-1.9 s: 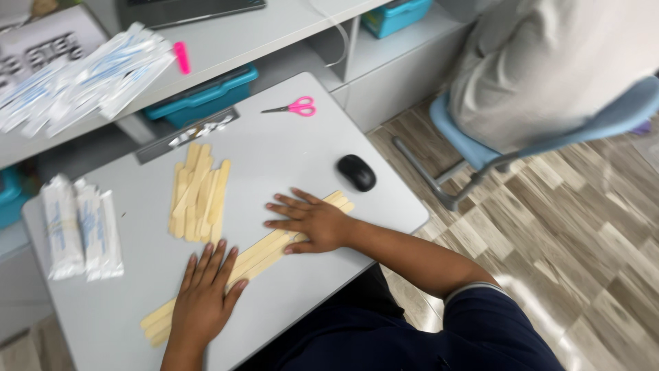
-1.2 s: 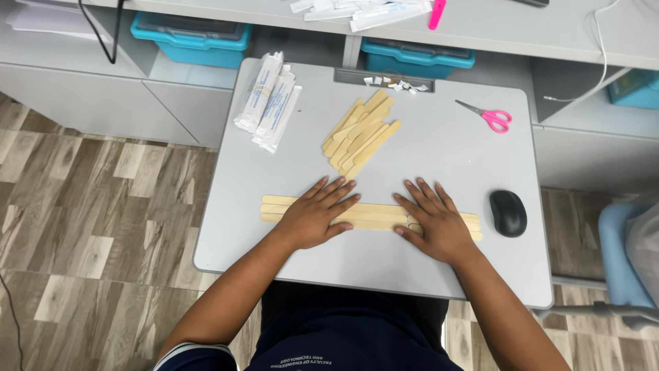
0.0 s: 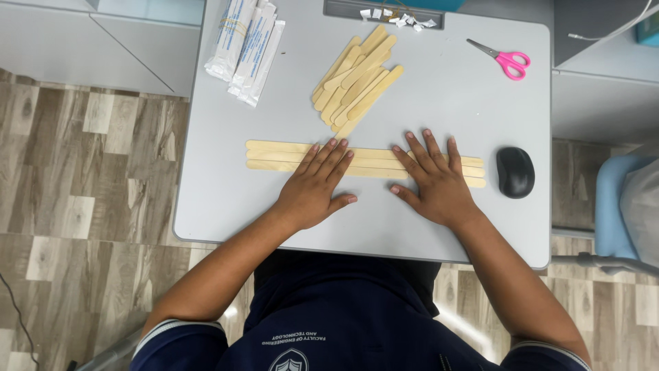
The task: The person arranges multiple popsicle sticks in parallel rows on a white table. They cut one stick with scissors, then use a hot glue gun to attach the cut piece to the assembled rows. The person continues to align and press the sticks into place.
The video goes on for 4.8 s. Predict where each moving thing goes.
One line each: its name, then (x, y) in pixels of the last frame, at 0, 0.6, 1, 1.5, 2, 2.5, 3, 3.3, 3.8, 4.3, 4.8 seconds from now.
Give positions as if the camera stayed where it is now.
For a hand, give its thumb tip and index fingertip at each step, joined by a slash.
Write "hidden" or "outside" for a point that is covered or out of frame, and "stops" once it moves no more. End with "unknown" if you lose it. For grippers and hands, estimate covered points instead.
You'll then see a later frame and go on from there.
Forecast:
wooden popsicle stick: (369, 95) (367, 101) (398, 90) (346, 135) (322, 164) (337, 162) (336, 166) (332, 166) (323, 170) (328, 168) (334, 162)
left hand: (358, 198)/(351, 149) (306, 113)/(301, 87) (311, 120)/(309, 97) (325, 125)/(327, 122) (317, 142)/(306, 134) (319, 155)/(316, 140) (319, 160)/(318, 143) (317, 161)/(315, 146) (306, 164)/(304, 148) (298, 182)/(301, 148) (297, 179)/(301, 150)
right hand: (391, 190)/(395, 148) (376, 104)/(368, 87) (397, 91)/(392, 87) (377, 137)/(379, 131) (335, 193)/(333, 167) (356, 183)/(360, 171) (355, 188)/(361, 179) (351, 191)/(359, 181) (343, 194)/(348, 183) (348, 189)/(354, 180) (354, 185)/(360, 174)

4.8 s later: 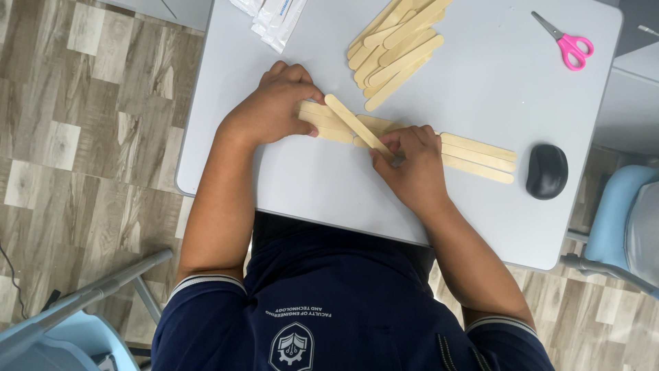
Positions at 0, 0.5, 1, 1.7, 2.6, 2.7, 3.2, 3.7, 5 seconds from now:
wooden popsicle stick: (359, 127) (359, 125) (347, 126) (325, 130) (324, 133) (324, 133) (328, 126) (368, 65) (427, 109)
pink-handled scissors: (562, 39) (562, 39) (562, 39) (562, 39) (562, 39) (562, 39) (562, 39) (568, 39) (435, 186)
left hand: (314, 140)/(322, 107) (314, 137)/(323, 105) (296, 99)/(297, 73) (298, 110)/(295, 93) (297, 108)/(294, 93) (296, 107)/(293, 94) (319, 111)/(319, 87) (329, 72)/(340, 52) (397, 141)/(400, 146)
right hand: (375, 155)/(384, 144) (374, 153)/(383, 141) (362, 154)/(371, 142) (337, 160)/(345, 151) (335, 160)/(345, 151) (335, 160)/(345, 152) (350, 152)/(358, 143) (567, 41)/(592, 1) (416, 218)/(418, 195)

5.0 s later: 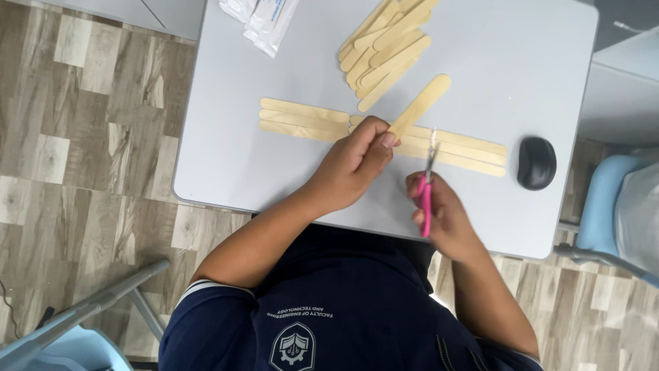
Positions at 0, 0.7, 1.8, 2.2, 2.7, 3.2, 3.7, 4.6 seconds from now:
wooden popsicle stick: (416, 109) (420, 138) (416, 159) (417, 160) (414, 164) (437, 182) (445, 175) (435, 178)
pink-handled scissors: (427, 183) (402, 182) (409, 201) (420, 203) (441, 208) (432, 222) (422, 219) (418, 217)
left hand: (389, 142)/(392, 146) (393, 164)/(394, 163) (404, 173)/(401, 183) (405, 170)/(401, 180) (406, 178)/(400, 181) (424, 194)/(418, 201) (427, 193)/(424, 197) (419, 194)/(416, 202)
right hand: (411, 216)/(411, 193) (394, 210)/(387, 195) (389, 220)/(398, 230) (397, 221)/(403, 232) (419, 233)/(432, 212) (410, 237)/(413, 231) (404, 232)/(407, 236) (401, 233)/(403, 240)

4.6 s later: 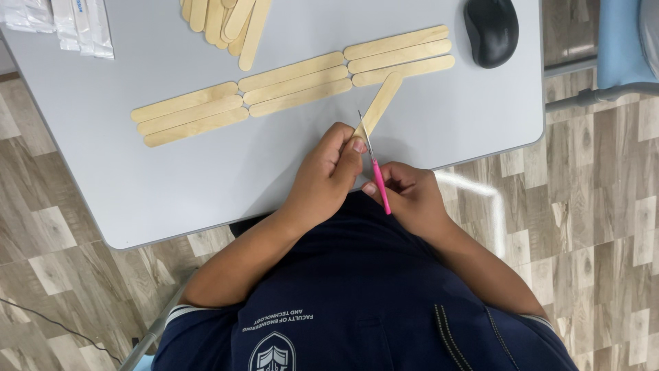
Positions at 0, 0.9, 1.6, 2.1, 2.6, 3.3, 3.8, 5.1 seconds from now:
wooden popsicle stick: (371, 117) (372, 131) (356, 145) (338, 133) (370, 131) (364, 129) (365, 126) (365, 132)
pink-handled scissors: (375, 165) (375, 176) (361, 181) (353, 167) (373, 173) stops
left hand: (359, 144)/(361, 153) (362, 154)/(362, 166) (347, 166)/(349, 175) (330, 148)/(335, 159) (358, 158)/(362, 166) (351, 153)/(359, 167) (353, 148)/(360, 162) (353, 155)/(360, 168)
right hand: (366, 186)/(372, 192) (363, 193)/(370, 198) (351, 202)/(357, 204) (348, 192)/(362, 200) (362, 189)/(364, 191) stops

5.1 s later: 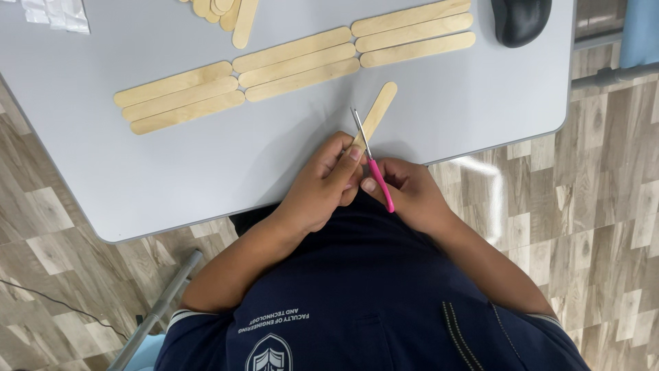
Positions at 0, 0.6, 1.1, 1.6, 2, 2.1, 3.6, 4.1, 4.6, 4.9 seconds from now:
wooden popsicle stick: (369, 125) (366, 123) (365, 127) (362, 125) (359, 124) (363, 126) (357, 127) (371, 106) (366, 96) (364, 94)
pink-handled scissors: (372, 164) (370, 162) (369, 162) (367, 160) (364, 159) (368, 163) (368, 157) (374, 135) (373, 129) (372, 130)
left hand: (356, 150)/(363, 163) (352, 146)/(360, 162) (353, 149)/(360, 163) (350, 144)/(358, 161) (348, 143)/(356, 160) (350, 147)/(359, 162) (349, 145)/(357, 158) (364, 121)/(362, 138) (358, 115)/(364, 133) (355, 114)/(363, 134)
right hand: (362, 181)/(367, 189) (360, 182)/(368, 192) (361, 180)/(365, 189) (358, 178)/(364, 187) (357, 180)/(362, 188) (358, 180)/(362, 185) (361, 178)/(366, 182) (363, 149)/(371, 157) stops

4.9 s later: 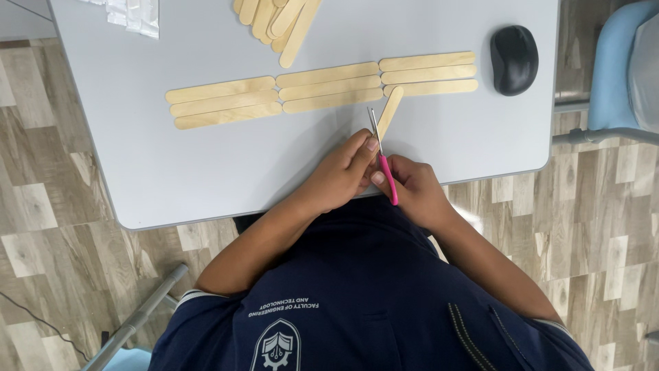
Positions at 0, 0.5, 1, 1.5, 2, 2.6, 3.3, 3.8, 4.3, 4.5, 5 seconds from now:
wooden popsicle stick: (381, 127) (381, 124) (377, 90) (395, 161) (404, 159) (418, 129) (414, 123) (406, 127) (406, 145) (408, 150) (413, 152)
pink-handled scissors: (383, 159) (382, 160) (411, 163) (427, 185) (420, 184) (419, 157) (410, 156) (406, 167) (413, 184) (416, 181) (420, 182)
left hand: (372, 142)/(376, 160) (372, 140)/(375, 159) (355, 118)/(355, 100) (379, 168)/(363, 174) (390, 165)/(395, 163) (397, 147)/(410, 149) (397, 147)/(396, 160) (392, 148)/(390, 165) (389, 158)/(384, 176) (391, 160)/(383, 179) (399, 164)/(393, 183)
right hand: (374, 174)/(378, 181) (373, 180)/(377, 186) (403, 191)/(391, 179) (429, 217)/(423, 197) (421, 216)/(418, 200) (418, 192)/(394, 174) (402, 185)/(390, 177) (394, 189)/(398, 194) (404, 202)/(417, 207) (409, 205)/(423, 203) (412, 211)/(427, 203)

